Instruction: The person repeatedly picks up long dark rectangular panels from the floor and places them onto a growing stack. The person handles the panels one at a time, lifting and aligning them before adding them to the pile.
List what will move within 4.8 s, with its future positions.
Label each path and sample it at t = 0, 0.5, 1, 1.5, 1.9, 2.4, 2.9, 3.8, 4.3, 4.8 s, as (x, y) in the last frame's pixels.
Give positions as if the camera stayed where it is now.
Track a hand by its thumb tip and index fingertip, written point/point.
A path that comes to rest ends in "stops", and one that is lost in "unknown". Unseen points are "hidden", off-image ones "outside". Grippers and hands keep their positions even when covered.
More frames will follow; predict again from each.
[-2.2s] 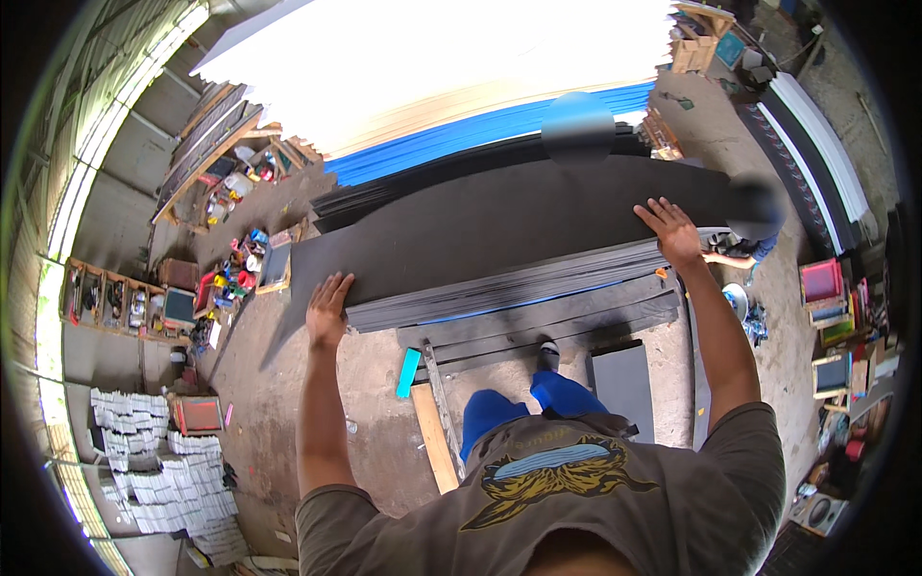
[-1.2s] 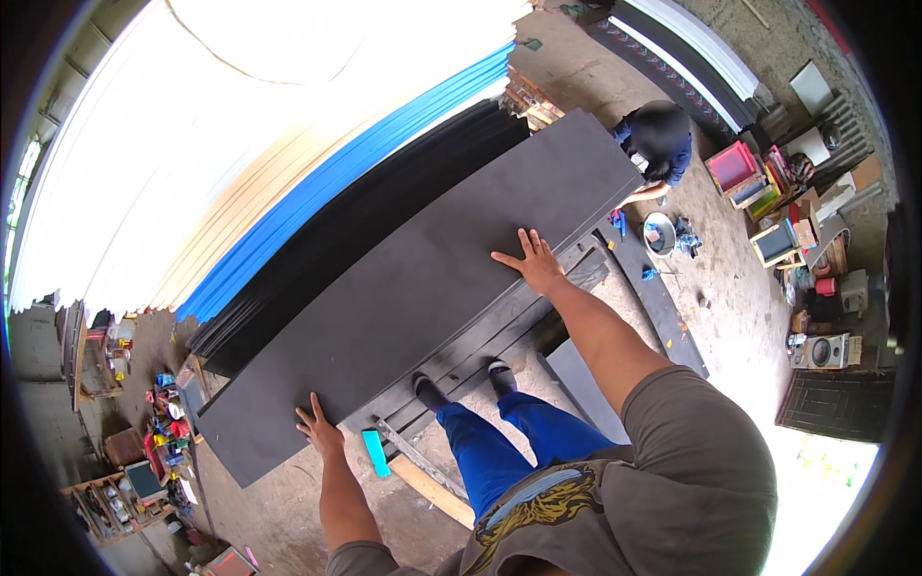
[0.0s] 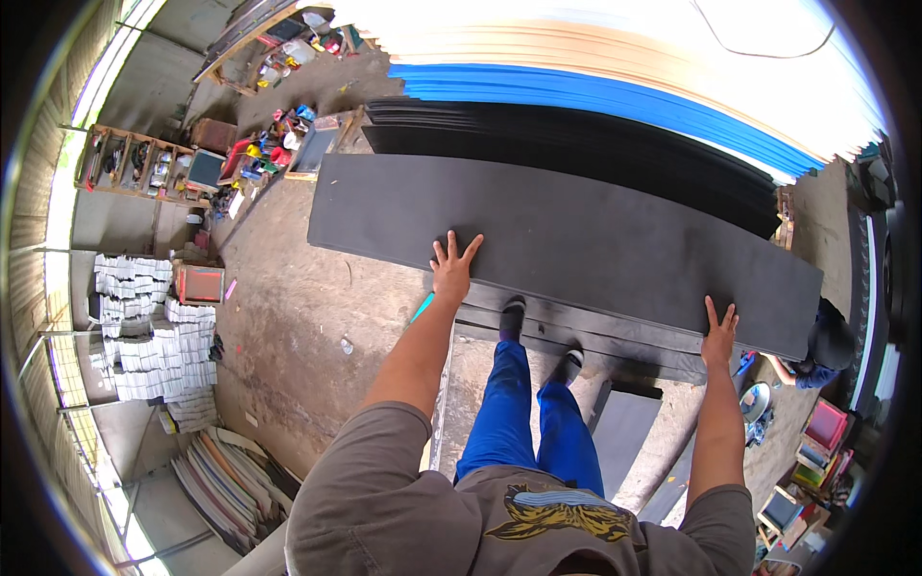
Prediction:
long dark foam panel: (569, 242) (602, 246) (617, 248) (600, 246) (615, 243) (661, 258) (663, 269) (661, 257) stops
left hand: (456, 272)/(479, 234) (485, 295)/(494, 240) (513, 301)/(507, 241) (515, 305)/(508, 250) (506, 302)/(499, 245) (499, 297)/(492, 238) (504, 286)/(501, 226) (558, 488)/(571, 471) (543, 525)/(570, 514) (545, 493)/(574, 488)
right hand: (716, 339)/(711, 297) (697, 336)/(699, 298) (648, 281)/(666, 232) (607, 233)/(625, 197) (634, 273)/(672, 263) (693, 306)/(698, 344) (669, 325)/(696, 336) (573, 512)/(598, 513) (546, 543)/(566, 547) (533, 518)/(553, 519)

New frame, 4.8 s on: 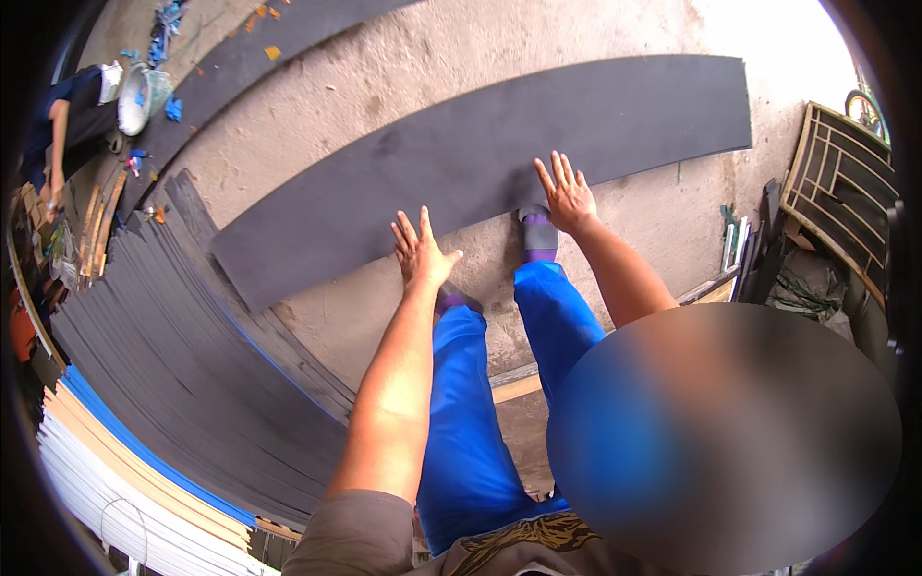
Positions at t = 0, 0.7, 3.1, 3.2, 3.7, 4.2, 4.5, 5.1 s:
long dark foam panel: (483, 151) (491, 162) (278, 545) (274, 550) (228, 572) (201, 537) (210, 492) (198, 474)
left hand: (458, 255)/(420, 206) (415, 258)/(403, 209) (355, 551)/(332, 545) (354, 555)/(332, 550) outside (302, 556)/(281, 556) (302, 513)/(281, 512) (321, 499)/(295, 498)
right hand: (555, 202)/(538, 159) (566, 192)/(542, 164) (240, 509)/(226, 500) (223, 507)/(216, 504) (159, 515)/(168, 526) (129, 467)/(138, 486) (152, 409)/(156, 428) (172, 401)/(154, 407)

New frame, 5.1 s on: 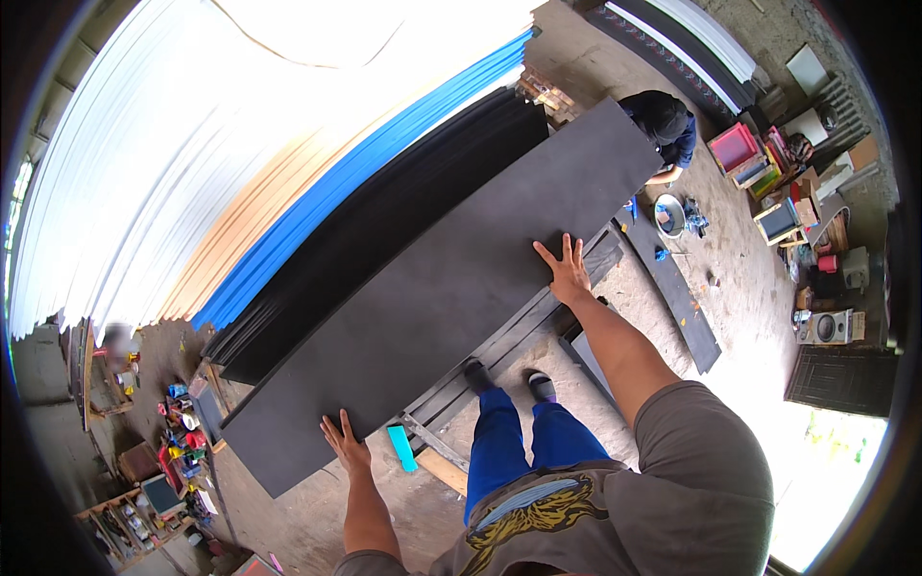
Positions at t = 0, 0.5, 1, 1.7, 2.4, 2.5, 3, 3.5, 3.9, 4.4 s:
long dark foam panel: (447, 292) (451, 285) (450, 280) (448, 280) (440, 275) (441, 270) (394, 248) stops
left hand: (356, 440)/(342, 409) (368, 435)/(342, 402) (368, 433)/(342, 400) (384, 415)/(338, 391) (384, 388)/(344, 382) (406, 382)/(369, 372) (580, 421)/(576, 400) (634, 463)/(638, 444) (638, 458)/(648, 438) (619, 433)/(636, 411)
right hand: (557, 281)/(538, 241) (556, 277)/(536, 238) (553, 278)/(536, 238) (534, 298)/(537, 241) (518, 313)/(520, 273) (528, 329)/(532, 291) (620, 444)/(637, 416) (643, 485)/(663, 466) (648, 481)/(667, 463) (640, 449)/(650, 435)

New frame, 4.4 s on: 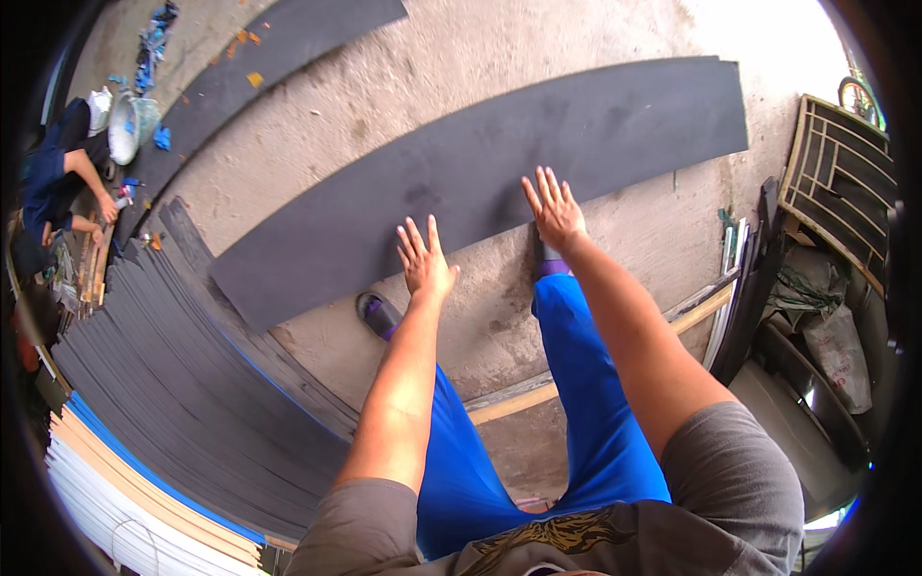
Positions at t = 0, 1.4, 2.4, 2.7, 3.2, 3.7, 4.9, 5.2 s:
long dark foam panel: (483, 166) (493, 229) (333, 437) (279, 498) (237, 543) (225, 547) (220, 464) (209, 460)
left hand: (455, 268)/(426, 216) (379, 298)/(394, 276) (334, 544)/(311, 531) (338, 572)/(311, 565) outside outside (308, 524)/(283, 518) (299, 526)/(275, 519)
right hand: (541, 213)/(523, 178) (625, 239)/(597, 217) (691, 451)/(558, 468) (349, 571)/(272, 548) (182, 553)/(171, 554) (140, 514)/(149, 528) (165, 449)/(172, 455) (158, 442)/(165, 450)

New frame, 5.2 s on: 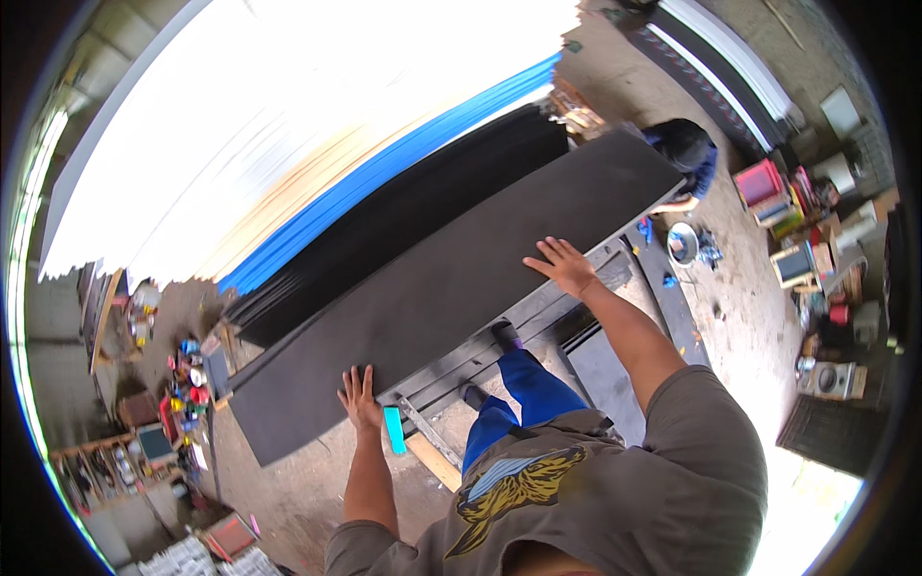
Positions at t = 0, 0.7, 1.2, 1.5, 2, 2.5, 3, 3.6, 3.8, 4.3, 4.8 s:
long dark foam panel: (454, 281) (414, 307) (453, 283) (459, 279) (459, 276) (459, 274) (459, 277) (483, 258) (485, 266) (565, 259) (565, 259)
left hand: (367, 399)/(368, 365) (387, 379)/(386, 342) (387, 391)/(372, 360) (384, 396)/(369, 362) (387, 391)/(367, 358) (435, 372)/(415, 325) (446, 372)/(416, 328) (450, 368)/(407, 335) (445, 364)/(404, 328) (470, 359)/(460, 328) (559, 443)/(572, 423)
right hand: (553, 268)/(526, 258) (583, 263)/(546, 246) (562, 287)/(537, 265) (558, 293)/(533, 268) (554, 291)/(530, 263) (478, 248)/(471, 206) (476, 252)/(472, 216) (482, 255)/(489, 228) unknown

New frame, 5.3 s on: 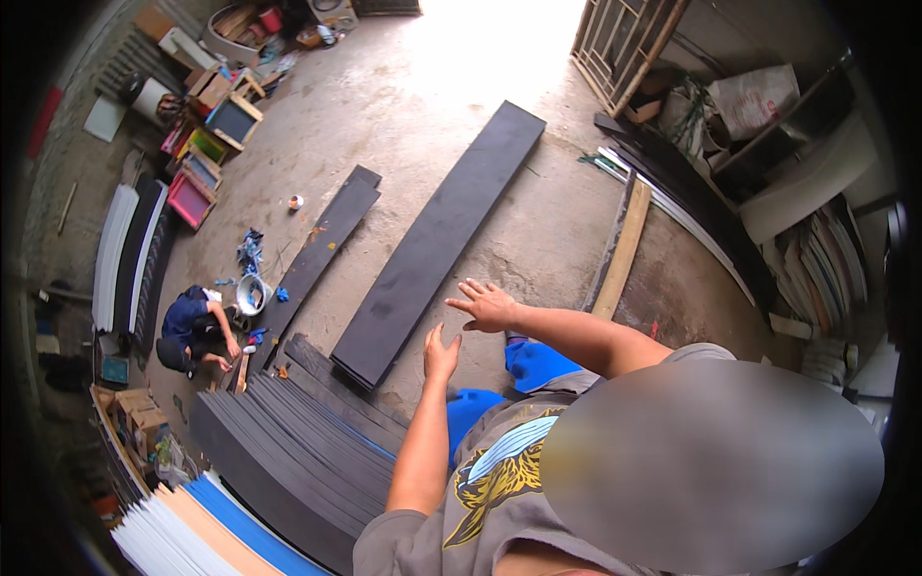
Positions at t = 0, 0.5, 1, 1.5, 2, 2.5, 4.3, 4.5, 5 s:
long dark foam panel: (436, 238) (436, 238) (436, 238) (436, 238) (458, 255) (473, 256) (374, 455) (365, 473) (365, 530)
left hand: (459, 335)/(440, 321) (467, 287)/(447, 270) (470, 275)/(444, 261) (473, 281)/(446, 272) (466, 288)/(442, 273) (432, 303)/(426, 287) (522, 559)/(496, 566) (521, 571)/outside outside
right hand: (465, 330)/(448, 300) (484, 277)/(468, 244) (487, 263)/(465, 236) (482, 241)/(462, 234) (480, 234)/(461, 233) (499, 198)/(483, 199) (299, 317)/(287, 350) (282, 346)/(272, 381) (247, 445)/(249, 475)

